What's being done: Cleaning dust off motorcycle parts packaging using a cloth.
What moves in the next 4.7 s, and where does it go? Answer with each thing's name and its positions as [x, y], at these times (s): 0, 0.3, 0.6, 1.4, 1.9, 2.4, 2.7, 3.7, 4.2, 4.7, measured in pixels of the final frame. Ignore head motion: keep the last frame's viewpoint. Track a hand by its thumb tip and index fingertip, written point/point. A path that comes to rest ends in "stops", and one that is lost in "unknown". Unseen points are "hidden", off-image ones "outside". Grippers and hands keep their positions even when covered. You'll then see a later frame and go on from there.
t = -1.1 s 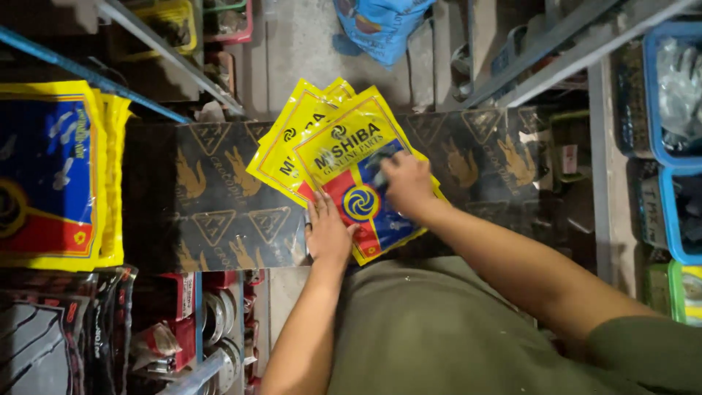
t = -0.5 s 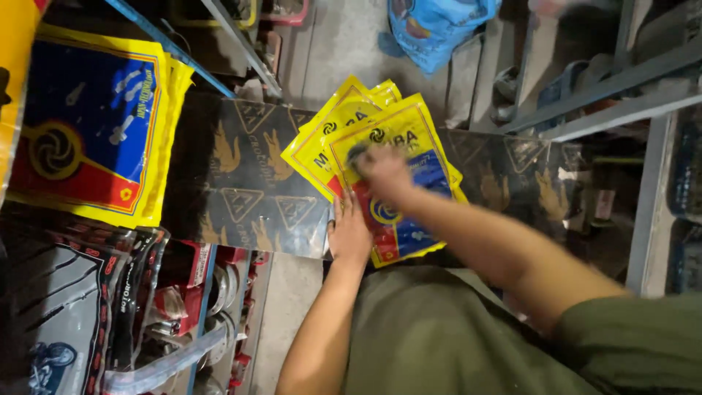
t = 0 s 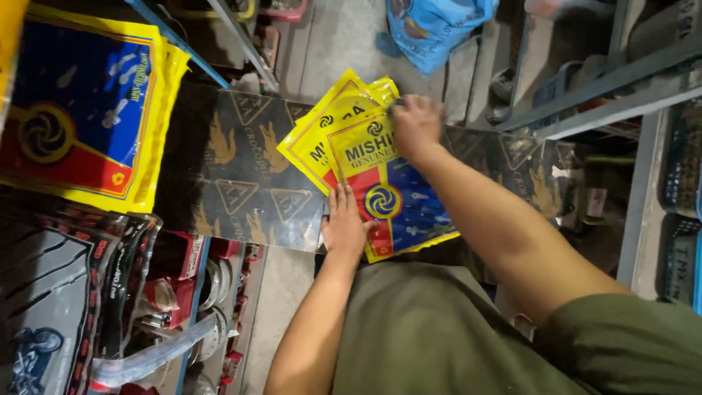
dark grey cloth: [399, 109] [390, 116] [348, 147] [395, 216] [380, 142] [394, 211] [392, 155] [393, 218] [362, 137] [427, 123]
right hand: [400, 119]/[398, 117] [391, 124]/[389, 123] [349, 156]/[347, 153] [395, 231]/[388, 221] [387, 160]/[382, 148] [400, 222]/[389, 208] [397, 169]/[391, 150] [400, 232]/[390, 215] [360, 161]/[357, 141] [425, 129]/[433, 126]

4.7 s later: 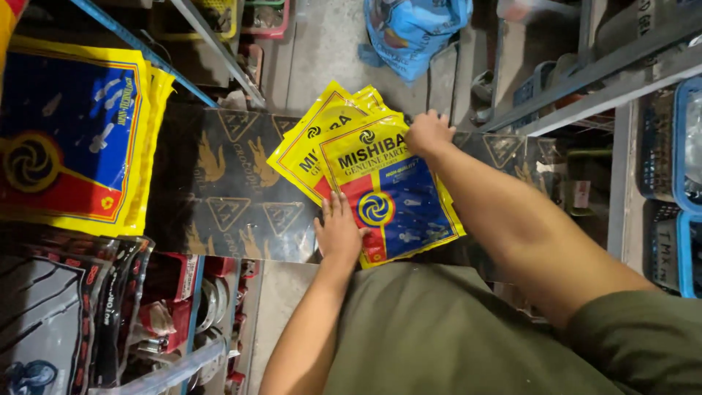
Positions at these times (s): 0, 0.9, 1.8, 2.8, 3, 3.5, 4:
dark grey cloth: [415, 124] [389, 194] [430, 210] [406, 228] [381, 194] [338, 144] [397, 173]
left hand: [368, 229]/[342, 196] [366, 233]/[341, 198] [365, 225]/[343, 198] [364, 224]/[342, 197] [362, 227]/[344, 197] [352, 230]/[346, 207] [365, 219]/[336, 213]
right hand: [413, 130]/[420, 127] [389, 220]/[373, 209] [417, 243]/[408, 230] [398, 250]/[388, 249] [386, 211]/[367, 203] [343, 181]/[324, 169] [397, 213]/[378, 186]

